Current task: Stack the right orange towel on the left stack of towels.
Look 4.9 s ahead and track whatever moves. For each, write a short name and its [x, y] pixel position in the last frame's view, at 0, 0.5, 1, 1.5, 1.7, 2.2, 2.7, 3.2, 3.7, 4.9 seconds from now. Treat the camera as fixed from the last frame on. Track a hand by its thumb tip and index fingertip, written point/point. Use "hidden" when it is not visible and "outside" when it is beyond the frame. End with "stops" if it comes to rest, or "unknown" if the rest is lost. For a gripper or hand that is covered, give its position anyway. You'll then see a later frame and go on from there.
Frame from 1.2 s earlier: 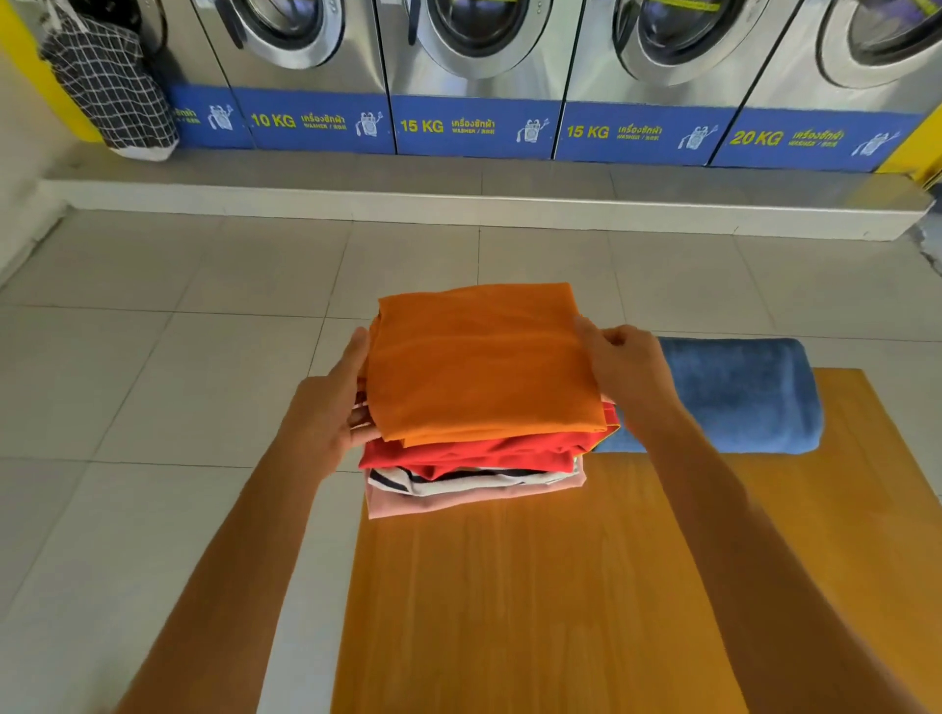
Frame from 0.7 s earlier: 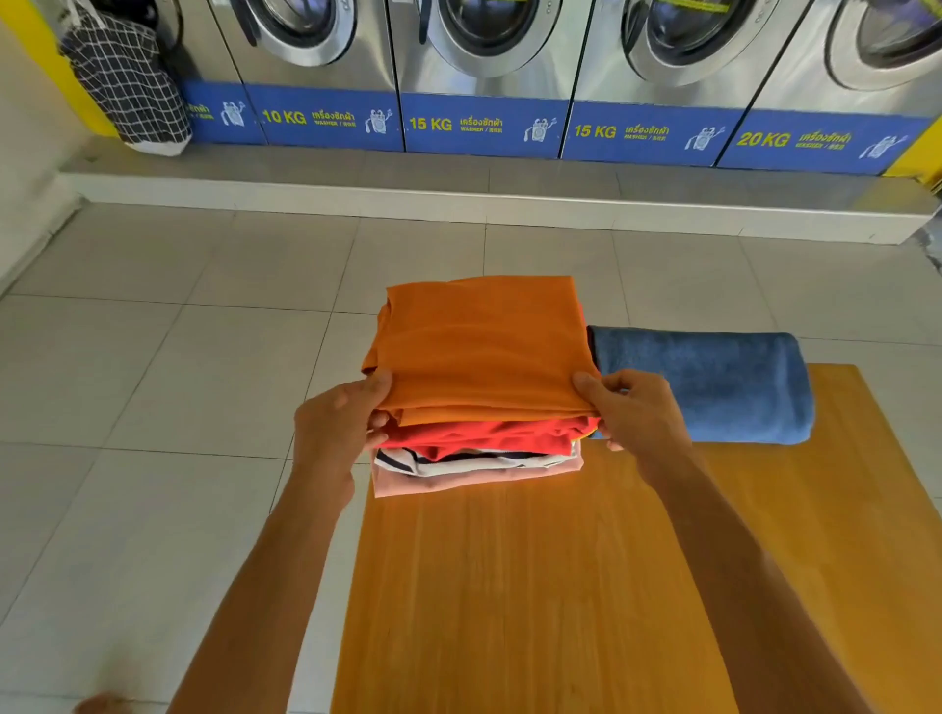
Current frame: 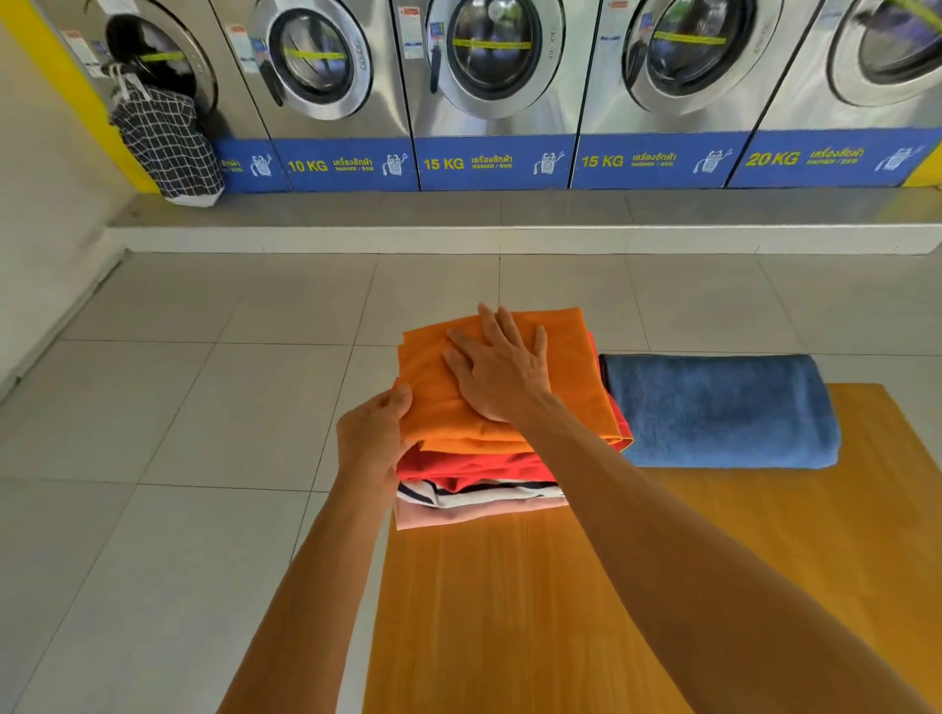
left hand: [404, 383]/[402, 392] [421, 452]/[407, 424] [406, 331]/[404, 346] [391, 338]/[391, 350] [433, 325]/[424, 308] [517, 345]/[494, 308] [564, 363]/[536, 325] [564, 360]/[542, 321] [562, 364]/[542, 323] [477, 353]/[460, 319]
right hand: [447, 348]/[452, 325] [442, 355]/[451, 331] [427, 377]/[447, 334] [427, 406]/[454, 349] [493, 392]/[516, 349] [595, 318]/[595, 337] [561, 304]/[565, 329] [595, 412]/[602, 457] [602, 388]/[618, 428] [570, 326]/[591, 298]

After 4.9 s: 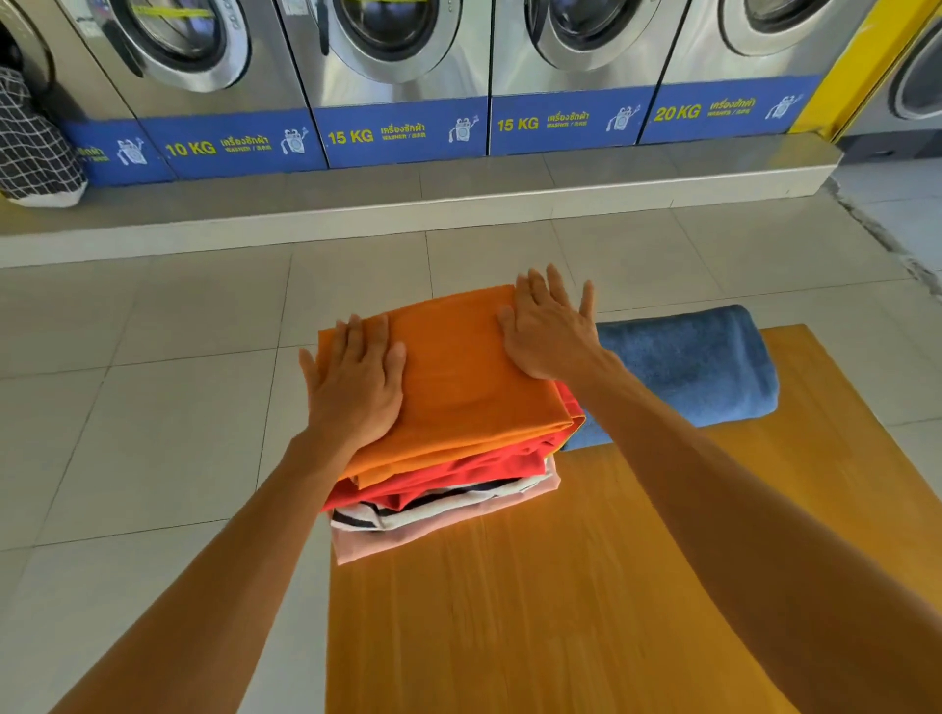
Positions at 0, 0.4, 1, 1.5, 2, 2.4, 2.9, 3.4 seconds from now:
left hand: [403, 349]/[379, 311] [332, 337]/[311, 342] [300, 321]/[297, 324] [334, 367]/[322, 369] [335, 421]/[337, 411] [337, 459]/[336, 448] [324, 488]/[329, 473] [474, 364]/[449, 320]
right hand: [505, 305]/[523, 270] [433, 338]/[442, 296] [410, 341]/[422, 301] [411, 342]/[421, 302] [402, 393]/[430, 333] [547, 384]/[571, 387] [575, 417]/[568, 434] [517, 362]/[547, 385]

